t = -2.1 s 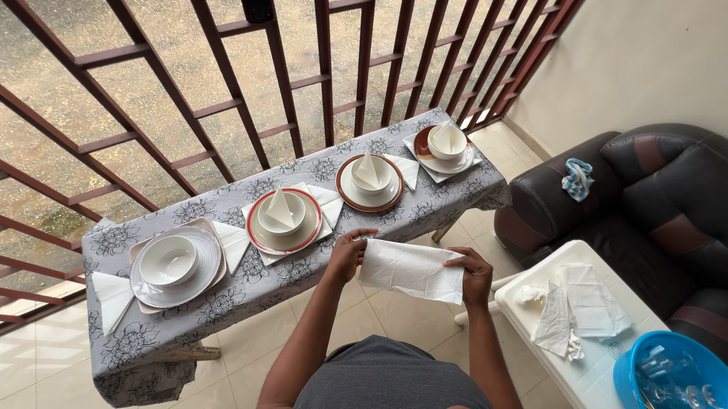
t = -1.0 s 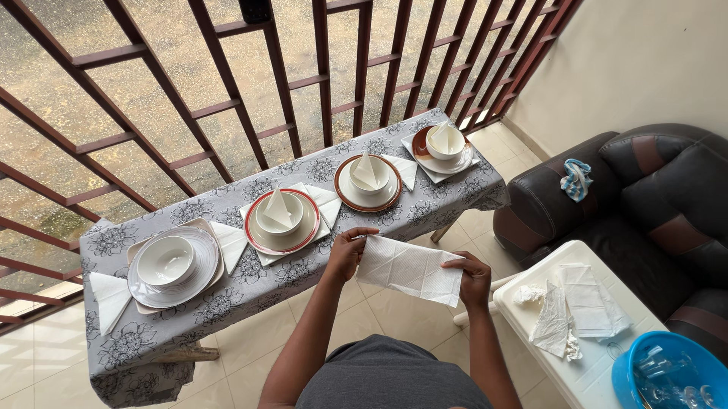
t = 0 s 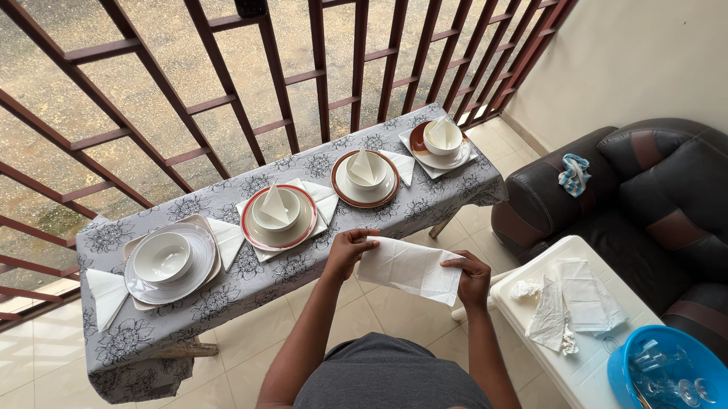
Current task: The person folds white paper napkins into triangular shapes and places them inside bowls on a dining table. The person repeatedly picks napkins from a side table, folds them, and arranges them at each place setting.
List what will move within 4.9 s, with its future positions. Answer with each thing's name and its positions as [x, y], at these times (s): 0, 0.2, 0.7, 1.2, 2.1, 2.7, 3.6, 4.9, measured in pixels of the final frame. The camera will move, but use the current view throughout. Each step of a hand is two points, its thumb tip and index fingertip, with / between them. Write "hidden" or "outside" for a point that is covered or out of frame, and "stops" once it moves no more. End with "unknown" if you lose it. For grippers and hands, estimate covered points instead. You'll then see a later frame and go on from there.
white paper napkin: [409, 269] [409, 270] [404, 261] [390, 271] [378, 270] [373, 263] [388, 252] [390, 273]
left hand: [377, 244]/[378, 233] [378, 242]/[375, 228] [381, 239]/[377, 240] [388, 251]/[383, 250] [366, 237]/[365, 233] [378, 251]/[377, 245] stops
right hand: [453, 266]/[443, 262] [453, 268]/[443, 262] [455, 268]/[444, 253] [397, 252]/[396, 248] [406, 268]/[408, 266] [380, 272]/[381, 248] [403, 249]/[399, 245] [409, 258]/[400, 253]

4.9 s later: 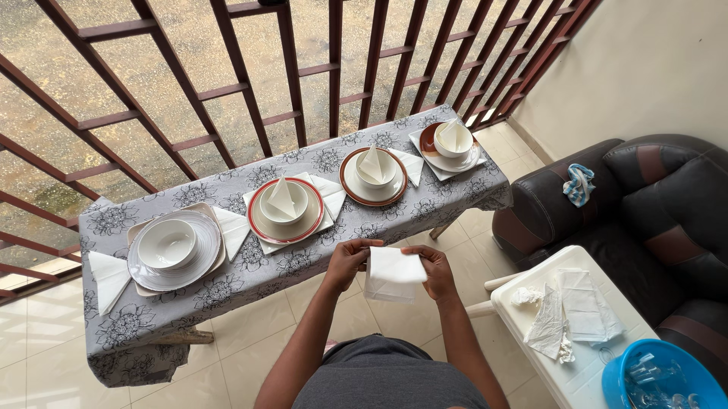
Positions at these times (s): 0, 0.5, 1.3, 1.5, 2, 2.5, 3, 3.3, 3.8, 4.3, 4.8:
white paper napkin: [395, 270] [392, 270] [391, 271] [391, 272] [389, 274] [391, 276] [391, 280] [378, 268] [392, 267] [401, 253] [380, 252]
left hand: [372, 249]/[379, 243] [376, 248]/[384, 243] [373, 246]/[386, 244] [372, 245]/[382, 243] [378, 244]/[385, 246] [385, 251]/[390, 250] [393, 254]/[393, 254] [375, 244]/[376, 244] [387, 258]/[384, 252] [380, 248]/[382, 247] [353, 247]/[359, 251]
right hand: [414, 257]/[405, 252] [417, 263]/[406, 259] [419, 267]/[410, 265] [419, 267]/[410, 266] [417, 269]/[409, 266] [415, 256]/[404, 252] [404, 258]/[403, 261] [426, 253]/[421, 254] [409, 256]/[407, 254] [423, 251]/[418, 248] [401, 254]/[395, 246]

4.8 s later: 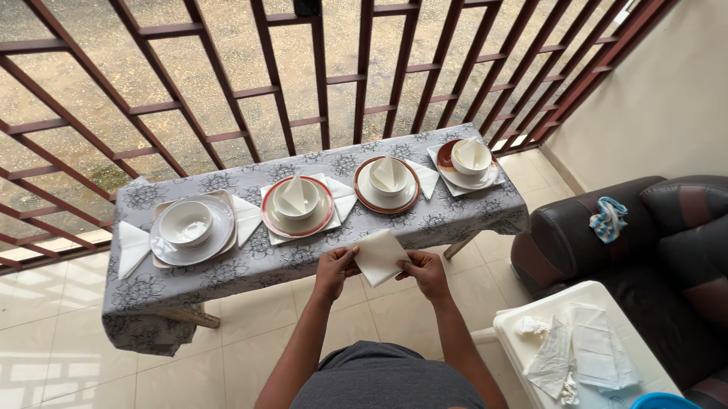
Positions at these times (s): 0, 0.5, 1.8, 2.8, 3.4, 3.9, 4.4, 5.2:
white paper napkin: [380, 257] [340, 246] [276, 221] [304, 219] [251, 216] [208, 212] [210, 226] [214, 238]
left hand: [354, 248]/[360, 253] [330, 243]/[341, 252] [280, 229]/[285, 225] [301, 222]/[304, 227] [245, 218]/[247, 223] [206, 216]/[211, 218] [204, 221]/[203, 220] [212, 234]/[207, 232]
right hand: [400, 261]/[396, 253] [359, 255]/[357, 242] [304, 227]/[290, 211] [304, 195]/[298, 206] [257, 197]/[253, 208] [218, 222]/[219, 231] [219, 240]/[224, 234] [223, 233]/[226, 230]

